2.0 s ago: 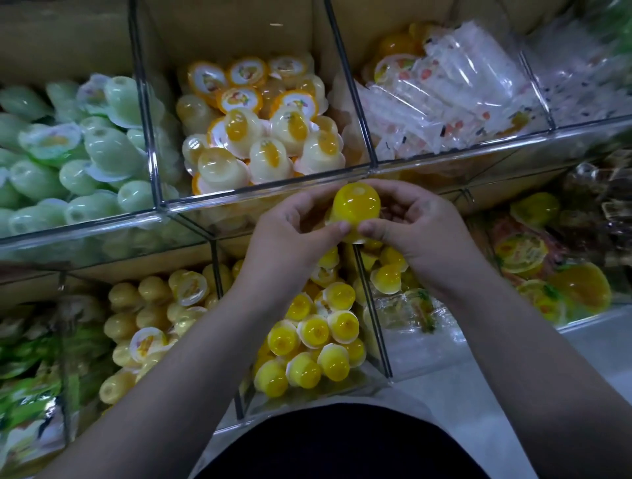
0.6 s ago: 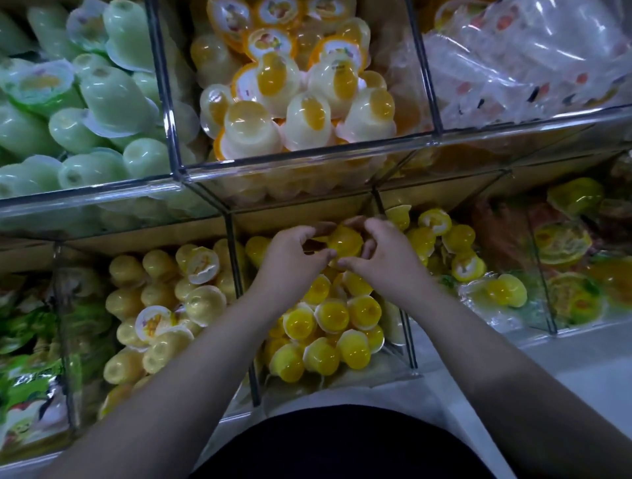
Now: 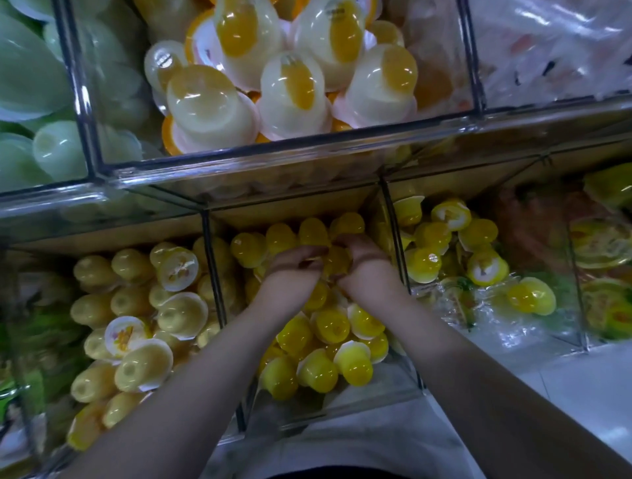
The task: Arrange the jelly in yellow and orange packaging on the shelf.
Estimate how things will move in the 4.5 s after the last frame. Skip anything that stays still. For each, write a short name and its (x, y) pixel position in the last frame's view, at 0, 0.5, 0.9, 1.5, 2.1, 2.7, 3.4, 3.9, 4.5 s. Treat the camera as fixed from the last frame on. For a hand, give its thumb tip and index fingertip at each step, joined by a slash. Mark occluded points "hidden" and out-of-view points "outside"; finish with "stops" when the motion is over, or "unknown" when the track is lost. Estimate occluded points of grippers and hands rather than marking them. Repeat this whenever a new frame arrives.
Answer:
yellow jelly cup: (423, 264) (423, 264) (423, 264) (446, 266) (451, 261) (394, 257) (293, 264) (292, 267) (287, 274)
left hand: (330, 262)/(338, 249) (346, 239)/(358, 224) (424, 229)/(435, 226) (447, 232)/(435, 224) (449, 259)/(444, 234) (385, 272)/(384, 236) (291, 276)/(281, 241) (283, 270)/(280, 246) (343, 252)/(356, 233)
right hand: (330, 271)/(331, 234) (368, 226)/(357, 218) (458, 231)/(436, 222) (447, 244)/(434, 241) (445, 274)/(450, 243) (388, 276)/(402, 235) (294, 277)/(288, 240) (287, 282)/(284, 247) (393, 247)/(375, 225)

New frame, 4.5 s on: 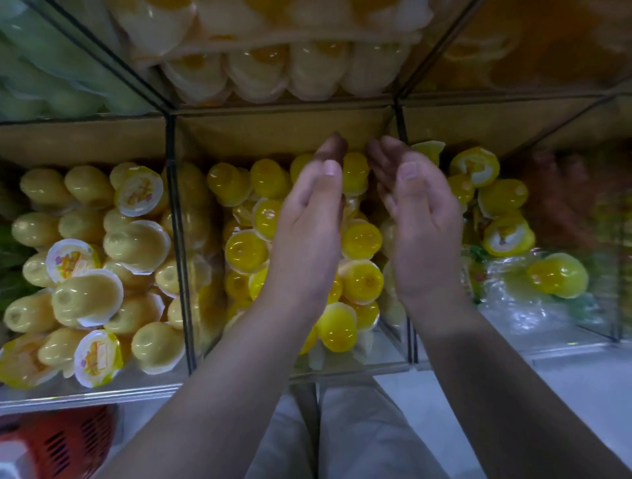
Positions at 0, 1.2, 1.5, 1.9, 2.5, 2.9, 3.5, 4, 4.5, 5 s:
yellow jelly cup: hidden hidden hidden (473, 182) (371, 220) (344, 247) (330, 249) stops
left hand: (336, 168)/(357, 146) (444, 167)/(407, 158) (450, 180)/(437, 160) (470, 205)/(449, 166) (372, 232)/(364, 199) (341, 258)/(338, 227) (326, 261)/(321, 224) (314, 244)/(317, 215) (356, 217)/(359, 181) (470, 193)/(459, 163)
right hand: (403, 165)/(383, 141) (447, 187)/(415, 186) (434, 200)/(430, 185) (454, 200)/(464, 178) (376, 224)/(391, 200) (350, 251)/(354, 227) (333, 256)/(332, 238) (342, 234)/(338, 217) (440, 214)/(408, 186) (522, 197)/(486, 179)

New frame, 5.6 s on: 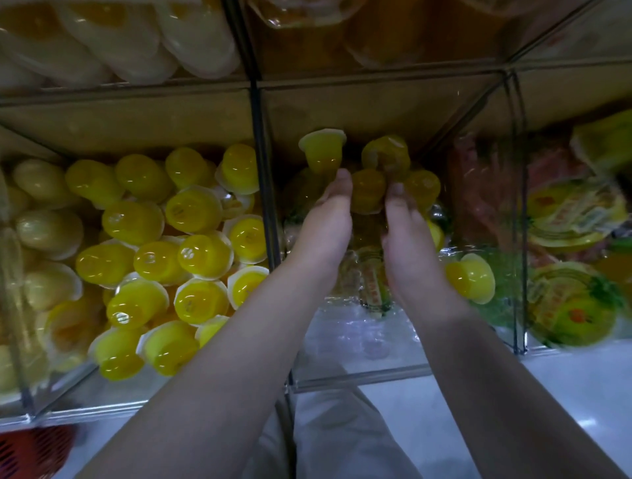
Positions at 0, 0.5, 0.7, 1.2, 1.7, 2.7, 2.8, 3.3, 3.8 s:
yellow jelly cup: (367, 190) (371, 198) (362, 207) (317, 189) (219, 190) (211, 204) (204, 204) (209, 199) (187, 214)
left hand: (353, 165)/(352, 168) (365, 189)/(359, 168) (352, 189)/(345, 171) (285, 197)/(296, 146) (190, 199)/(190, 154) (194, 219)/(202, 168) (191, 218)/(195, 163) (193, 210)/(190, 162) (167, 194)/(181, 164)
right hand: (387, 179)/(380, 172) (375, 210)/(377, 174) (364, 212)/(372, 175) (282, 200)/(312, 144) (210, 212)/(224, 157) (208, 216)/(224, 171) (200, 212)/(218, 165) (221, 210)/(220, 167) (202, 185)/(202, 156)

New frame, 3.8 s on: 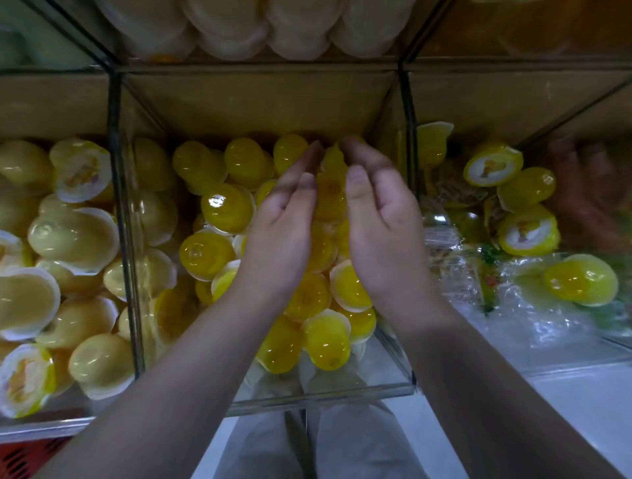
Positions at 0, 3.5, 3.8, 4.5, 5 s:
yellow jelly cup: (433, 142) (301, 211) (292, 219) (286, 270) (280, 281)
left hand: (317, 173)/(331, 143) (270, 195)/(292, 188) (267, 204)/(284, 190) (279, 251)/(279, 236) (274, 267)/(269, 253)
right hand: (350, 166)/(341, 138) (299, 231)/(293, 209) (288, 239)/(288, 221) (274, 256)/(280, 238) (267, 273)/(280, 249)

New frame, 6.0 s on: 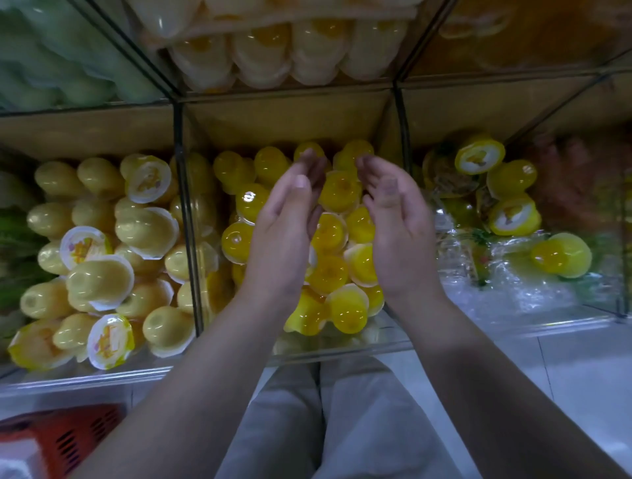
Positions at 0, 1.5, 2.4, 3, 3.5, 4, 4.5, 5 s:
yellow jelly cup: (480, 156) (488, 155) (427, 181) (357, 240) (343, 239) (344, 238) (353, 244) (353, 244)
left hand: (308, 175)/(319, 151) (470, 142)/(478, 137) (404, 168)/(419, 150) (348, 232)/(356, 220) (344, 234)/(343, 225) (340, 236)/(337, 216) (356, 169)/(365, 136) (453, 155)/(453, 126)
right hand: (383, 173)/(362, 156) (512, 138)/(498, 137) (423, 179)/(435, 147) (360, 240)/(361, 201) (358, 237)/(353, 209) (354, 245)/(350, 219) (436, 172)/(414, 150) (540, 167)/(511, 146)

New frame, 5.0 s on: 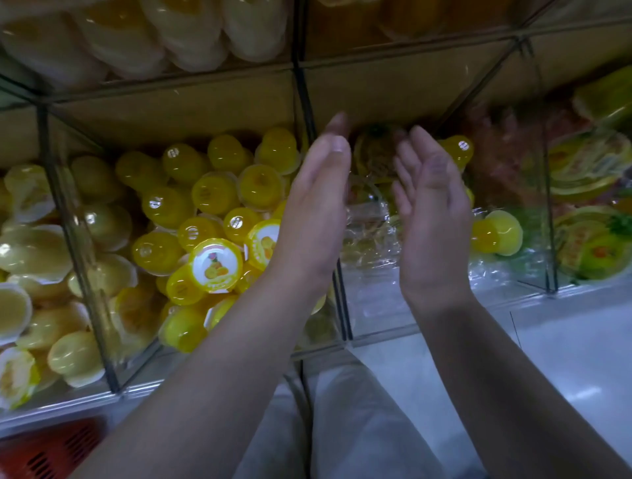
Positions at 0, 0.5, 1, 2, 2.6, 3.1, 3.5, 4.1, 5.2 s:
yellow jelly cup: (446, 198) (446, 198) (443, 191) (319, 167) (275, 233) (269, 236) (288, 226) stops
yellow jelly cup: (456, 151) (456, 151) (456, 151) (456, 151) (456, 151) (456, 151) (456, 151) hidden (431, 163)
left hand: (345, 142)/(351, 108) (424, 147)/(413, 134) (439, 164)/(440, 163) (340, 191)/(302, 138) (290, 247)/(270, 210) (269, 262)/(265, 209) (314, 197)/(290, 132) (411, 138)/(391, 107) (420, 174)/(421, 144)
right hand: (434, 149)/(415, 125) (480, 156)/(472, 140) (461, 169)/(446, 167) (305, 189)/(318, 124) (269, 251)/(267, 204) (258, 253)/(261, 210) (337, 176)/(328, 148) (457, 135)/(464, 110) (447, 166)/(447, 129)

